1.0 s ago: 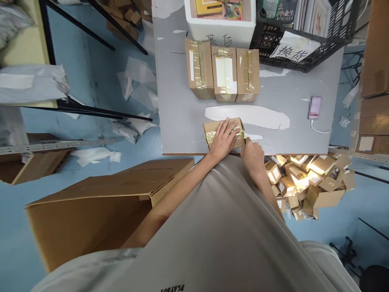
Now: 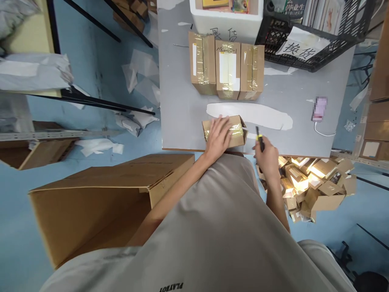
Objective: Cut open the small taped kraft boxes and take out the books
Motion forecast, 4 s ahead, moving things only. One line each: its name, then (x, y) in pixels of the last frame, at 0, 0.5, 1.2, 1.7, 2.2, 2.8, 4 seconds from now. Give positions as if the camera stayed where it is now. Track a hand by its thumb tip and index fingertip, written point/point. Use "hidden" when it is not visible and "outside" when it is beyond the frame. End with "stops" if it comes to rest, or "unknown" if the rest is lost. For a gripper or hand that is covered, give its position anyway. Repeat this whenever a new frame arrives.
small taped kraft box: (224, 132) (209, 134) (223, 129) (223, 127) (224, 130) (225, 132) (217, 136)
yellow and black utility knife: (260, 140) (268, 136) stops
thin books with green apple cover: hidden hidden hidden (223, 129) (223, 129) (226, 127) (199, 104)
left hand: (230, 133)/(232, 124) (191, 128)/(180, 123) (200, 121)/(203, 123) (204, 140)/(206, 134) (208, 148)/(211, 136) (218, 135)/(213, 133) (196, 114)/(199, 114)
right hand: (258, 141)/(257, 137) (256, 131)/(259, 128) (244, 128)/(245, 130) (234, 123)/(240, 111) (239, 127)/(244, 112) (245, 132)/(243, 132) (206, 128)/(209, 112)

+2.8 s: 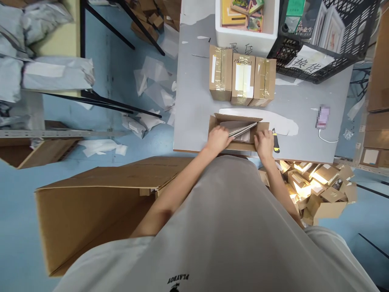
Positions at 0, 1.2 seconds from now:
thin books with green apple cover: (240, 130) (229, 107)
left hand: (233, 137)/(227, 135) (229, 115)/(226, 116)
right hand: (257, 135)/(255, 135) (233, 128)/(234, 115)

